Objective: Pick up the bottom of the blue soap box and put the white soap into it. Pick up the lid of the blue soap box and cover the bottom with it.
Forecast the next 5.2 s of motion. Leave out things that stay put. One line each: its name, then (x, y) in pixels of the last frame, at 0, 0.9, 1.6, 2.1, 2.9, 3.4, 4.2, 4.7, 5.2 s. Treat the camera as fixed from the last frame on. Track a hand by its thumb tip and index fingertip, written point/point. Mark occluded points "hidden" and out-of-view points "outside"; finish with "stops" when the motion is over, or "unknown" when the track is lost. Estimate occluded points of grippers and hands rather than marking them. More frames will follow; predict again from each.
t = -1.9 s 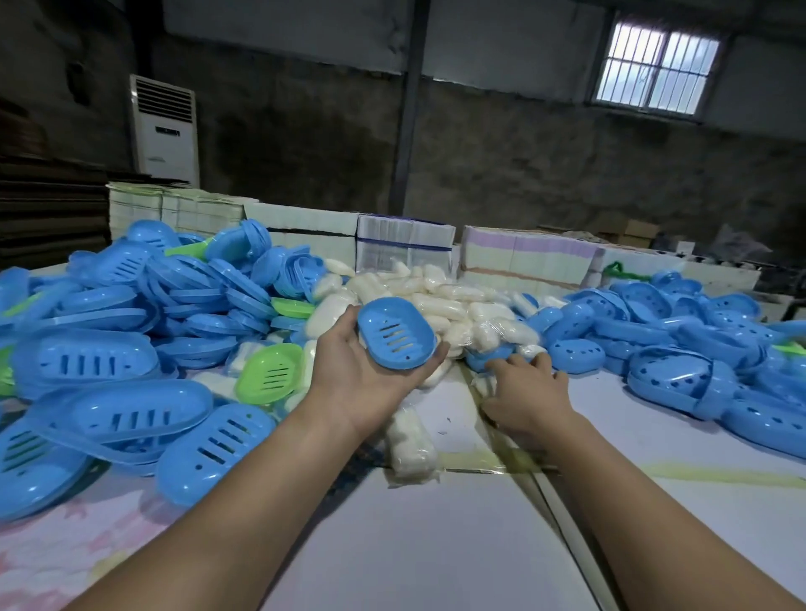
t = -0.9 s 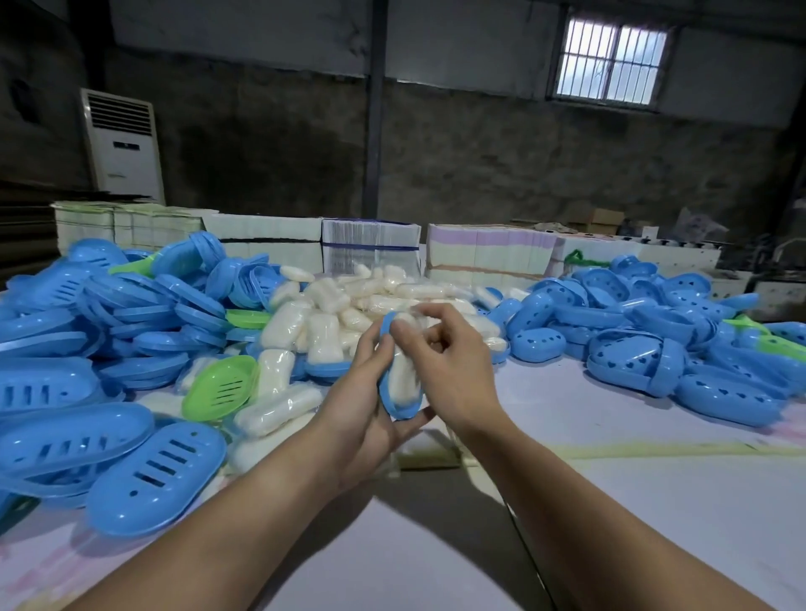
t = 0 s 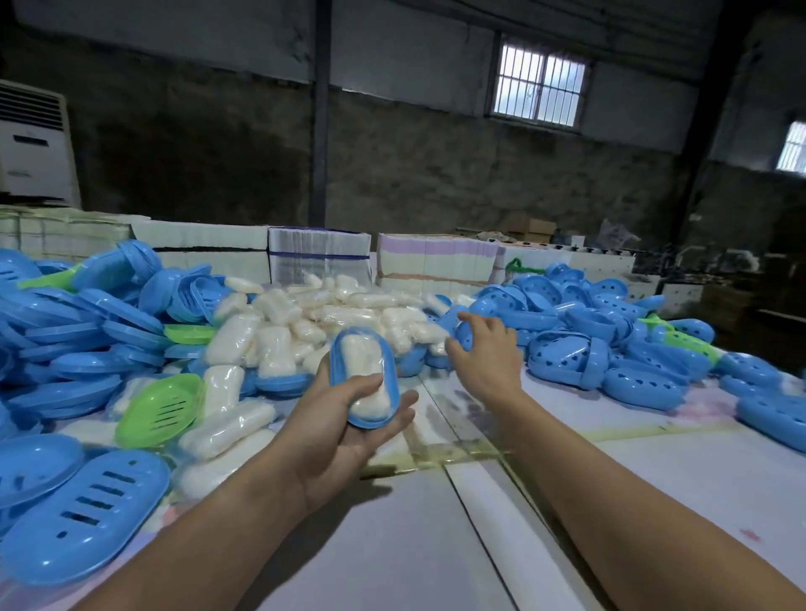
blue slotted soap box bottom: (364, 377) (375, 383) (381, 391) (387, 397) (383, 357) (383, 356) (378, 354) (385, 346) (389, 352)
white wrapped soap bar: (365, 375) (376, 380) (383, 389) (390, 403) (386, 366) (382, 368) hidden hidden hidden
blue perforated soap box lid: (470, 335) (505, 341) (440, 357) (432, 364) (427, 337) (405, 346) (391, 343) (401, 334) (405, 340)
left hand: (384, 382)/(371, 343) (398, 390)/(383, 340) (397, 380)/(398, 355) (407, 376)/(414, 355) (397, 339)/(405, 322) (373, 329)/(385, 315) (374, 333)/(369, 304) (382, 330)/(379, 295) (389, 340)/(385, 307)
right hand: (452, 336)/(459, 313) (498, 347)/(501, 350) (441, 317)/(425, 314) (429, 318)/(418, 323) (401, 330)/(406, 298) (396, 336)/(408, 312) (385, 342)/(400, 303) (394, 343)/(402, 301) (400, 344)/(403, 311)

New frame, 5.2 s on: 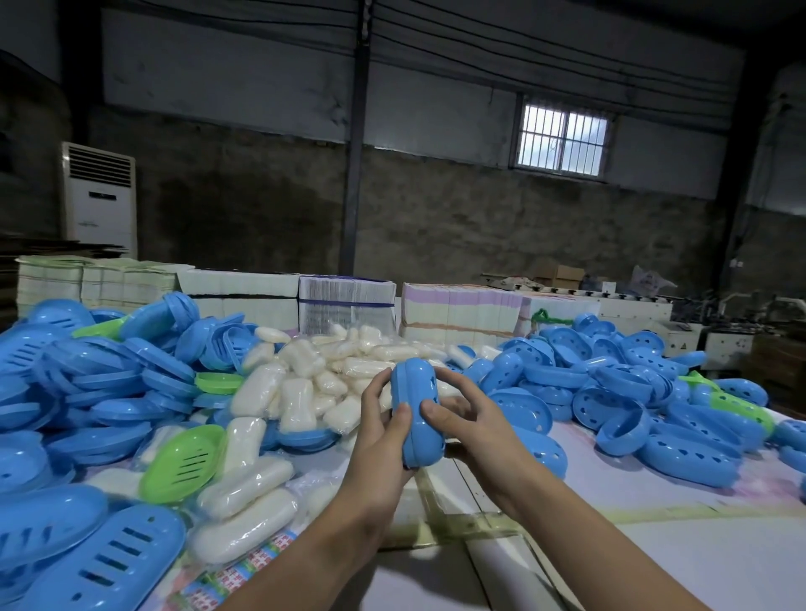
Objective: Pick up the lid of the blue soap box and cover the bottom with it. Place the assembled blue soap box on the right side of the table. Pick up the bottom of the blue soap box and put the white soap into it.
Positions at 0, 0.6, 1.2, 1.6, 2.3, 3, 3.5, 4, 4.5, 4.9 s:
blue slotted soap box bottom: (407, 413) (406, 412) (417, 405) (569, 421) (723, 473) outside outside hidden hidden hidden
blue perforated soap box lid: (421, 411) (419, 411) (429, 402) (577, 414) (730, 462) outside outside hidden hidden hidden
left hand: (407, 400)/(404, 366) (411, 401)/(406, 369) (413, 396)/(416, 362) (439, 420)/(455, 396) unknown
right hand: (418, 406)/(422, 370) (418, 406)/(422, 369) (424, 405)/(428, 359) (561, 420)/(576, 377) unknown

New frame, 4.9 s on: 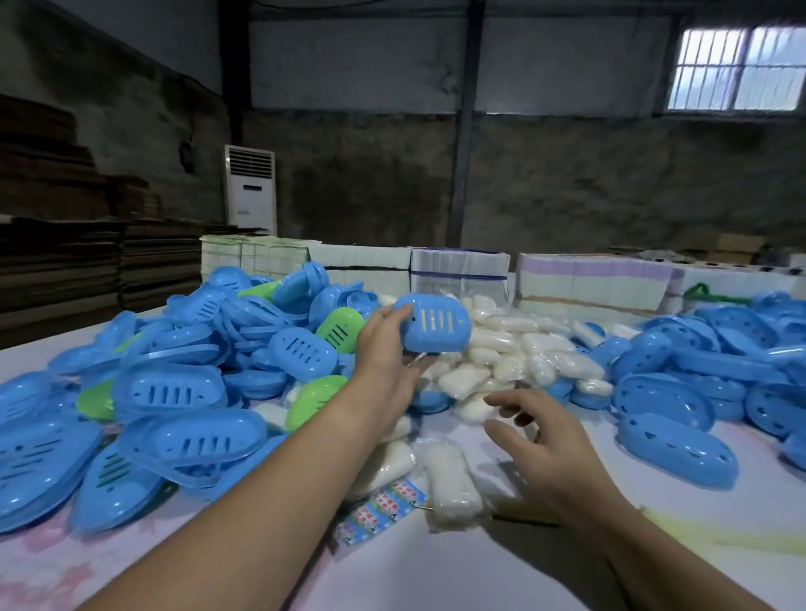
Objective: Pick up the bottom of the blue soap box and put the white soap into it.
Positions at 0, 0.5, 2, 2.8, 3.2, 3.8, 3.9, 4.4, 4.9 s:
blue slotted soap box bottom: (435, 322) (401, 360) (416, 385) (436, 397) (452, 410) (467, 408) (464, 401) (478, 394) (480, 400)
white wrapped soap bar: (479, 407) (479, 407) (420, 370) (433, 385) (450, 400) (475, 401) (471, 395) (475, 403) (480, 412)
blue perforated soap box lid: (676, 450) (676, 450) (676, 450) (676, 450) (649, 434) (530, 386) (508, 391) (497, 393) (498, 397)
left hand: (410, 309)/(413, 309) (361, 313)/(392, 327) (381, 316)/(421, 334) (428, 339)/(451, 355) (450, 349)/(472, 365) (462, 350)/(491, 366) (453, 349)/(491, 368) (474, 350)/(481, 343) (472, 348)/(483, 339)
right hand: (487, 426)/(481, 406) (501, 413)/(496, 392) (459, 375)/(443, 369) (455, 381)/(457, 387) (619, 438)/(628, 411) (518, 370)/(533, 337) (497, 378)/(514, 337) (493, 376)/(508, 341) (488, 377)/(502, 343)

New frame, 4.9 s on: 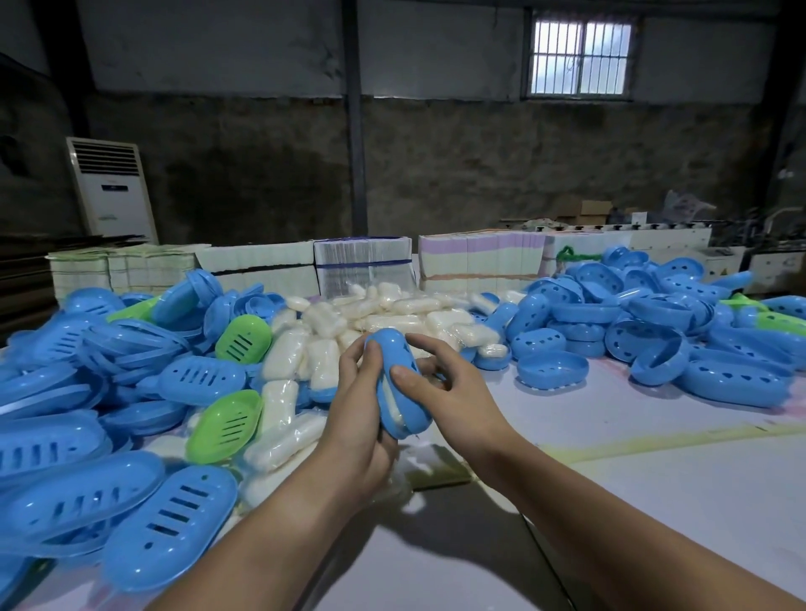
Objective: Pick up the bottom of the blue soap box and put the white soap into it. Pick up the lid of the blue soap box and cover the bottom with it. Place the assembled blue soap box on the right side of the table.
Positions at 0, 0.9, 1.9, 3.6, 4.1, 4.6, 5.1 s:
blue slotted soap box bottom: (388, 387) (386, 381) (405, 375) hidden hidden outside hidden
blue perforated soap box lid: (403, 380) (391, 376) (412, 372) hidden hidden outside hidden
left hand: (373, 338)/(384, 327) (371, 337)/(374, 311) (404, 341)/(395, 306) unknown
right hand: (391, 364)/(401, 329) (388, 365)/(399, 327) (414, 372)/(413, 329) unknown

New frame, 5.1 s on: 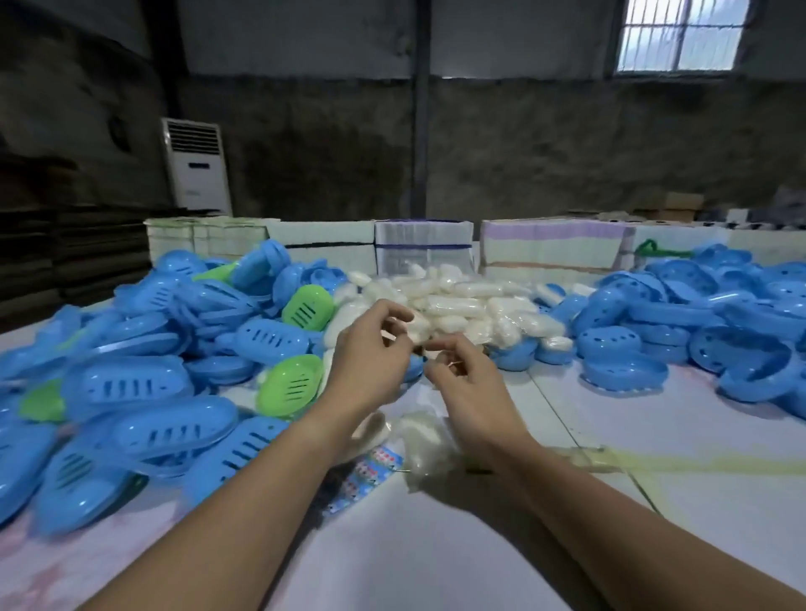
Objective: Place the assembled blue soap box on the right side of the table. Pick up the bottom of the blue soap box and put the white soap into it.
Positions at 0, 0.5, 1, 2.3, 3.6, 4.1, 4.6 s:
blue slotted soap box bottom: (271, 341) (239, 344) (335, 336) (405, 370) (414, 370) (419, 379) (395, 375)
white wrapped soap bar: (427, 445) (424, 444) (422, 443) (425, 365) (413, 368) (421, 375) (401, 377)
blue perforated soap box lid: (623, 373) (623, 373) (623, 373) (623, 373) (525, 347) (462, 354) (430, 375)
left hand: (403, 334)/(415, 320) (309, 333)/(295, 337) (342, 284)/(301, 270) (409, 321)/(429, 319) (393, 319)/(441, 340) (416, 325)/(455, 344) (417, 331)/(437, 338)
right hand: (428, 364)/(420, 345) (402, 394)/(391, 371) (395, 394)/(403, 375) (415, 343)/(432, 318) (533, 322)/(521, 303) (493, 308)/(470, 314) (408, 371)/(420, 314)

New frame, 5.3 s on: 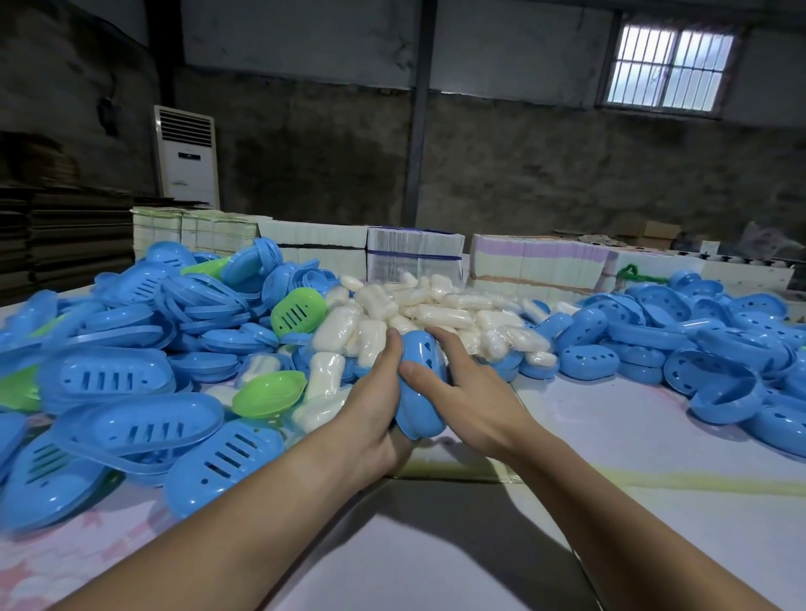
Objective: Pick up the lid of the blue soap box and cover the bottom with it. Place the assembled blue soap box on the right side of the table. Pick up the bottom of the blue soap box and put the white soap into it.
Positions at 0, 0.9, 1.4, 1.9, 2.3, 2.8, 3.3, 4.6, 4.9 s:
blue slotted soap box bottom: (409, 388) (414, 359) (651, 398) hidden hidden hidden hidden hidden hidden
blue perforated soap box lid: (422, 383) (426, 355) (666, 390) hidden hidden hidden hidden hidden hidden
left hand: (401, 323)/(444, 352) (410, 307)/(426, 295) (399, 317)/(425, 320) unknown
right hand: (407, 361)/(422, 323) (410, 354)/(431, 286) (635, 399)/(664, 358) unknown

